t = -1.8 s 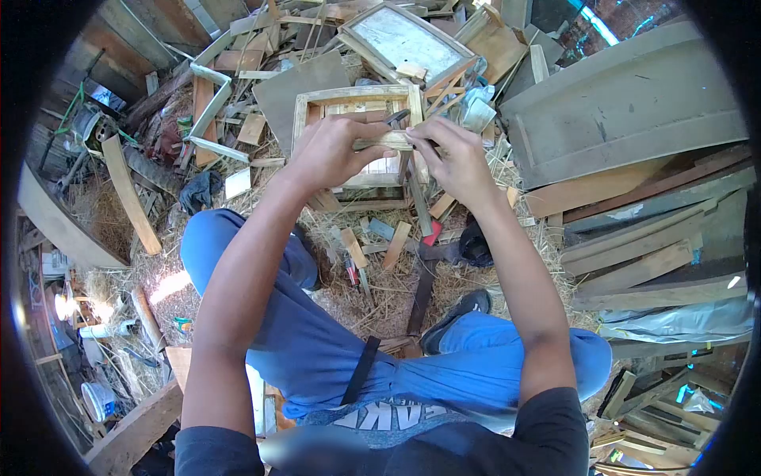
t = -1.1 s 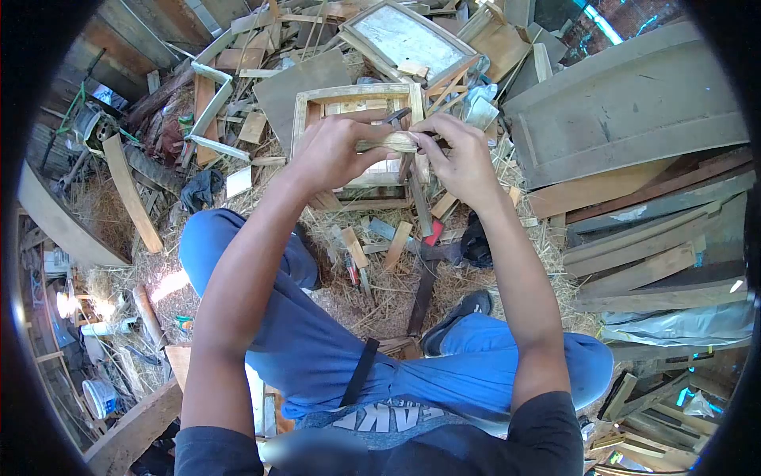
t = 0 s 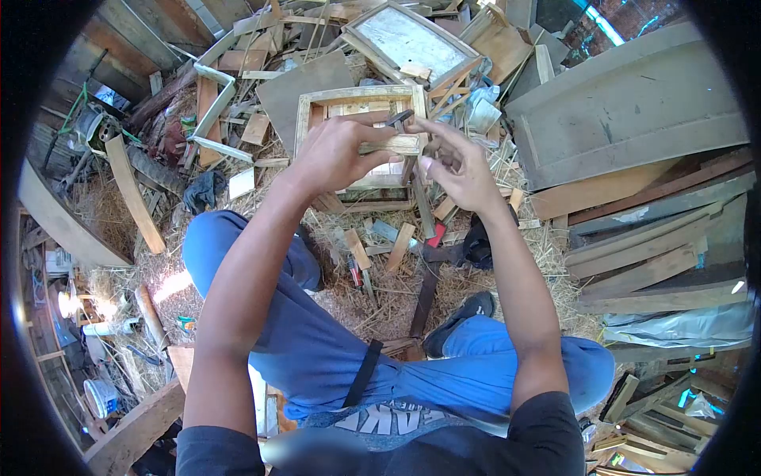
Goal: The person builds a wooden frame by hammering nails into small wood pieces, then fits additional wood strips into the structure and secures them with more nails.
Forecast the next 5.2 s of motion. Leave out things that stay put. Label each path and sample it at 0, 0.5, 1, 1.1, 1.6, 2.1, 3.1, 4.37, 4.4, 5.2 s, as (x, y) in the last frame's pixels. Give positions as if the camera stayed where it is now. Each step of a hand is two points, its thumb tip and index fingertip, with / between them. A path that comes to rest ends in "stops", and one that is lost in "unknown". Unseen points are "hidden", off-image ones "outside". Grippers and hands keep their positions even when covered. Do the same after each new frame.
hammer with wooden handle: (417, 181) (417, 181) (417, 181) (417, 181) (417, 181) (417, 181) (417, 181) (417, 181) (417, 181) (423, 161)
left hand: (385, 154)/(390, 135) (388, 156)/(392, 132) (408, 144)/(412, 122) (411, 145)/(416, 127) (415, 140)/(416, 130) (407, 142)/(412, 131) (409, 145)/(414, 133) (408, 143)/(410, 133) stops
right hand: (417, 161)/(417, 115) (410, 153)/(409, 129) (411, 154)/(410, 130) (413, 153)/(411, 129) (413, 153)/(412, 128) (411, 156)/(410, 128) (409, 159)/(411, 131) (426, 149)/(419, 133) (431, 145)/(422, 132) (422, 173)/(429, 177)

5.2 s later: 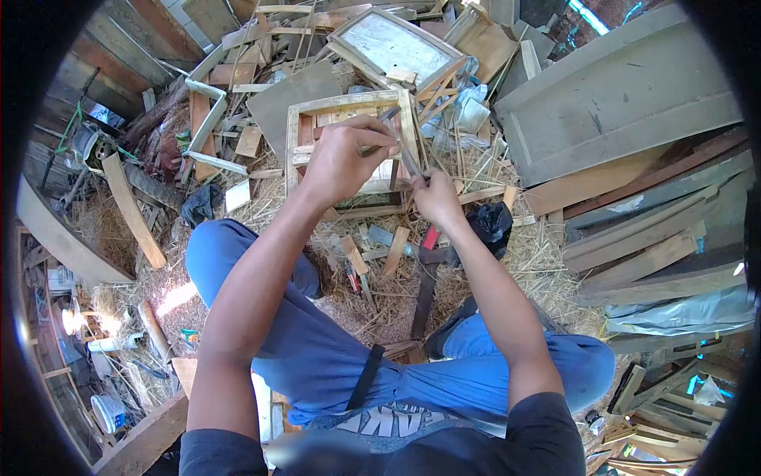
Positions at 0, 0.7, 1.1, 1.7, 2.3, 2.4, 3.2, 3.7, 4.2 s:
hammer with wooden handle: (410, 164) (407, 115) (397, 116) (395, 117) (408, 111) (419, 103) (466, 144) stops
right hand: (411, 176)/(419, 179) (390, 168)/(397, 150) (392, 169)/(394, 151) (392, 170)/(394, 150) (399, 161)/(400, 145) (414, 149)/(414, 138) (514, 178)/(492, 138) unknown

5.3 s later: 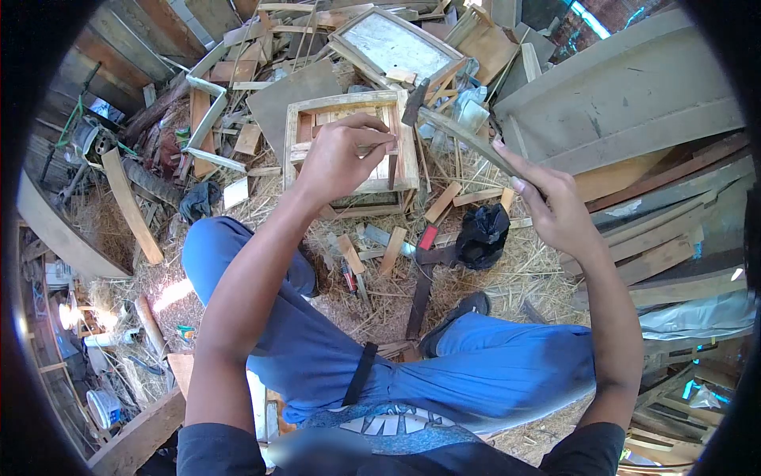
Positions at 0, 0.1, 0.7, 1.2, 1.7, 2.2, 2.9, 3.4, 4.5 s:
hammer with wooden handle: (473, 142) (473, 144) (465, 148) (462, 149) (465, 136) (462, 148) (460, 151) (469, 140) (470, 137)
right hand: (522, 180)/(497, 142) (520, 181)/(497, 143) (511, 183)/(486, 142) (509, 182)/(486, 140) (509, 180)/(488, 138) (509, 186)/(485, 145) stops

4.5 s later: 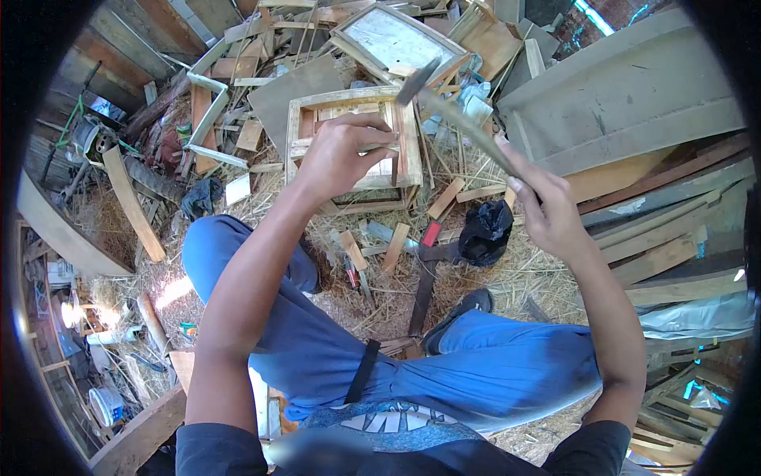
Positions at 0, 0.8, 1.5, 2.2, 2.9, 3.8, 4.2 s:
hammer with wooden handle: (474, 132) (474, 131) (469, 145) (467, 146) (468, 144) (470, 143) (428, 114)
right hand: (510, 183)/(490, 139) (509, 179)/(490, 135) (511, 183)/(493, 140) (510, 184)/(490, 143) (514, 183)/(491, 146) (505, 181)/(492, 142) (407, 164)/(413, 139)

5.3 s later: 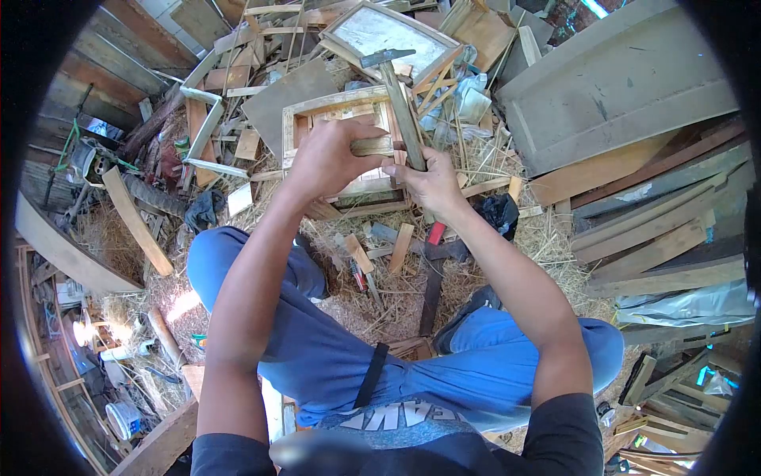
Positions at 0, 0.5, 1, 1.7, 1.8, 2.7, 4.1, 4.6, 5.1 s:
hammer with wooden handle: (405, 118) (404, 117) (404, 118) (465, 132) (459, 133) (460, 119) (451, 139) (465, 118) (462, 126)
right hand: (384, 164)/(387, 147) (384, 164)/(387, 151) (385, 162)/(386, 144) (498, 154)/(477, 120) (496, 160)/(469, 122) (501, 158)/(465, 116) (500, 162)/(464, 124) (497, 161)/(470, 118) (496, 160)/(466, 119)

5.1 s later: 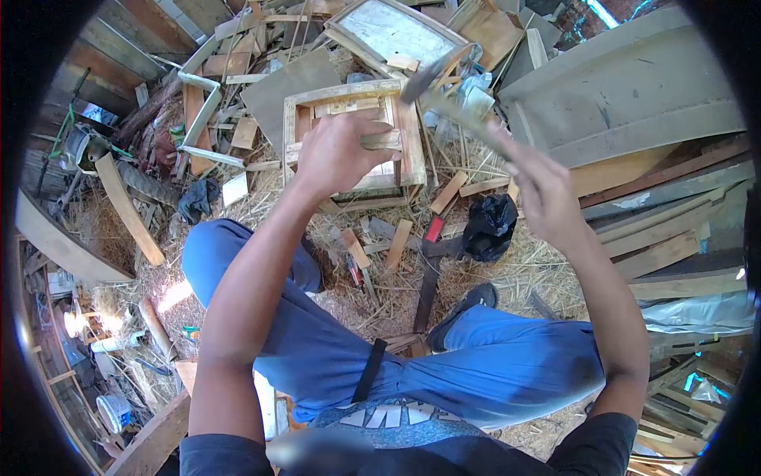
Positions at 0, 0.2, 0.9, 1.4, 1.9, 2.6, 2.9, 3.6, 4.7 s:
hammer with wooden handle: (478, 129) (462, 146) (480, 124) (461, 147) (502, 108) (462, 150) (464, 147) (460, 145) (454, 151)
right hand: (509, 165)/(484, 122) (516, 171)/(490, 128) (508, 168)/(486, 121) (507, 170)/(483, 131) (513, 159)/(498, 115) (509, 168)/(489, 120) (513, 168)/(498, 119) (507, 169)/(480, 128) (499, 183)/(474, 146)

